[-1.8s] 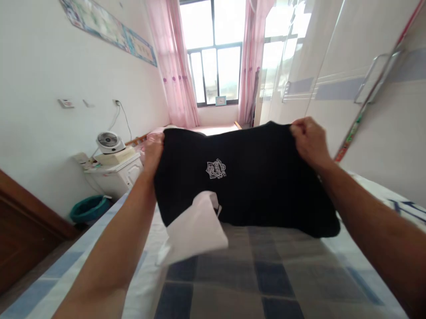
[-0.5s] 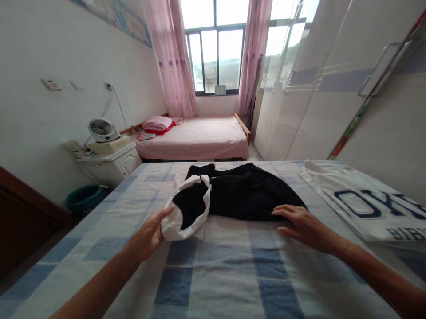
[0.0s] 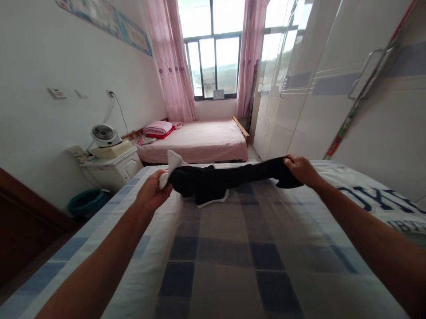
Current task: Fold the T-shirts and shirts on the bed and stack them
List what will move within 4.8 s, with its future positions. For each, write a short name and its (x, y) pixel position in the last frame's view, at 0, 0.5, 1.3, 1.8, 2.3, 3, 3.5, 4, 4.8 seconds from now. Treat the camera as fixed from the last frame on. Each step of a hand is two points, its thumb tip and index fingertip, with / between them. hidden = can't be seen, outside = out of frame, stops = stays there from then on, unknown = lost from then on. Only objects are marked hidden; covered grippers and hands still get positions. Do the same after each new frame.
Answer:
black polo shirt with white collar: (230, 178) (233, 202) (237, 224) (245, 221) (243, 222) (247, 212) (245, 214) (240, 210) (242, 201)
right hand: (283, 161)/(279, 162) (235, 242)/(231, 233) (292, 195)/(297, 194) (323, 205)/(321, 200) (269, 172)/(268, 175) (260, 153)/(259, 151) (284, 178)/(282, 179) (309, 200)/(308, 206) (306, 206)/(312, 214)

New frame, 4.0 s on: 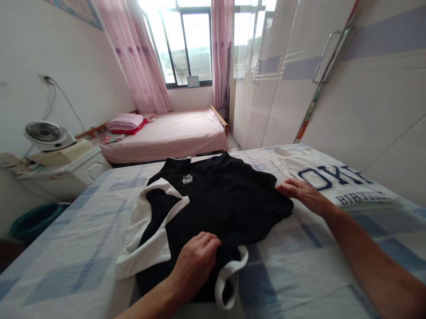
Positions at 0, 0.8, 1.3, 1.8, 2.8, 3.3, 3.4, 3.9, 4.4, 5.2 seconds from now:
black polo shirt with white collar: (216, 206) (217, 196) (218, 195) (226, 217) (228, 214) (226, 209) (227, 209) (231, 211) (227, 210) (225, 209)
left hand: (212, 251)/(223, 246) (200, 220)/(198, 222) (199, 218)/(198, 220) (209, 267)/(217, 266) (175, 194)/(175, 186) stops
right hand: (281, 186)/(281, 191) (280, 191)/(284, 197) (276, 197)/(274, 183) (303, 211)/(299, 209) (247, 171)/(250, 173) (243, 166)/(244, 166) (248, 163)/(247, 164) (240, 169)/(240, 170) (240, 161)/(243, 160) (239, 154)/(239, 155)

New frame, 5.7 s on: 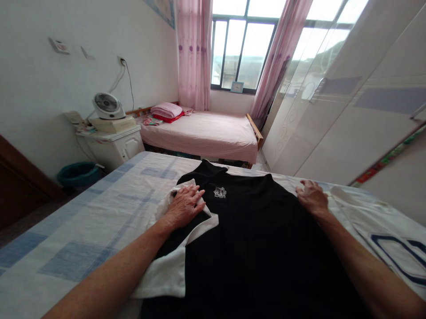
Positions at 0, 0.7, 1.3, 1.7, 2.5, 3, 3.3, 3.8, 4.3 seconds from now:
black polo shirt with white collar: (256, 244) (252, 246) (252, 247) (251, 244) (251, 250) (253, 253) (250, 230) (259, 168) (250, 218)
left hand: (204, 202)/(204, 192) (178, 174)/(178, 182) (188, 187)/(183, 189) (186, 188)/(182, 187) (181, 189)/(176, 193) (184, 183)/(184, 177) (178, 144)/(180, 141) (161, 143)/(164, 133) (165, 220)/(172, 204)
right hand: (296, 186)/(297, 181) (304, 198)/(305, 197) (298, 198)/(300, 195) unknown

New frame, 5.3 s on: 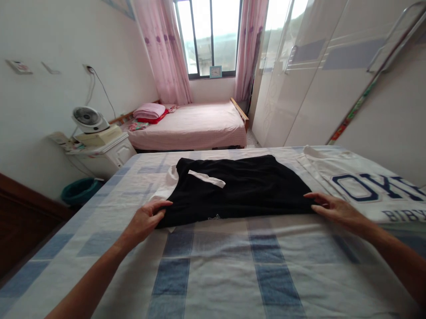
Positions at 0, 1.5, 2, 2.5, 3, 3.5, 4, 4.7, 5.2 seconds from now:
black polo shirt with white collar: (234, 189) (238, 188) (238, 188) (239, 181) (238, 185) (240, 186) (239, 187) (237, 193) (237, 191)
left hand: (168, 206)/(172, 201) (215, 210)/(217, 196) (185, 185)/(186, 178) (192, 181)/(194, 176) (184, 189)/(190, 188) (178, 200)/(188, 198) (203, 208)/(201, 191) (188, 160)/(184, 165) (183, 159)/(186, 154)
right hand: (311, 204)/(305, 196) (262, 203)/(255, 187) (244, 192)/(242, 180) (214, 187)/(216, 177) (221, 193)/(215, 192) (216, 196)/(211, 195) (210, 209)/(205, 195) (270, 156)/(269, 151) (271, 152)/(269, 151)

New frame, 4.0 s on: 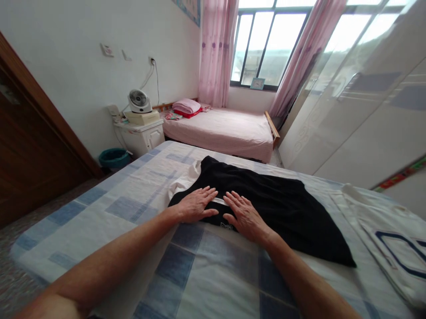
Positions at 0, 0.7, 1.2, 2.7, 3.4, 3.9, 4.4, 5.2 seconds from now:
black polo shirt with white collar: (260, 202) (253, 207) (253, 205) (257, 209) stops
left hand: (218, 210)/(219, 192) (213, 160)/(208, 163) (210, 157)/(214, 153) (227, 180)/(226, 181) (227, 171)/(226, 174) (221, 170)/(218, 173) (220, 186)/(222, 178) (212, 190)/(207, 176)
right hand: (225, 214)/(222, 198) (298, 181)/(299, 176) (301, 177)/(299, 176) (248, 178)/(248, 182) (252, 174)/(248, 172) (251, 177)/(249, 180) (248, 186)/(247, 190) (230, 198)/(233, 185)

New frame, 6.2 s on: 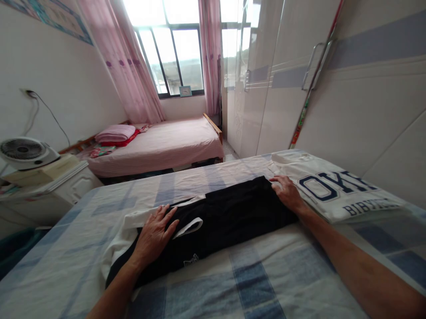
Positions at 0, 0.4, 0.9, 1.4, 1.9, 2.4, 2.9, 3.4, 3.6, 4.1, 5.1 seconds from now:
left hand: (176, 221)/(177, 208) (176, 221)/(177, 208) (169, 216)/(168, 204) (166, 222)/(167, 216) (157, 225)/(153, 212) (122, 237)/(119, 241) (135, 250)/(139, 248) (129, 240)/(124, 231) (140, 218)/(141, 217) (167, 207)/(167, 207) (140, 219)/(136, 228)
right hand: (273, 187)/(268, 184) (274, 193)/(271, 193) (269, 200)/(262, 200) (246, 205)/(240, 202) (236, 194)/(234, 186) (242, 188)/(243, 177) (215, 214)/(211, 197) (176, 236)/(173, 218) (181, 246)/(171, 226) unknown

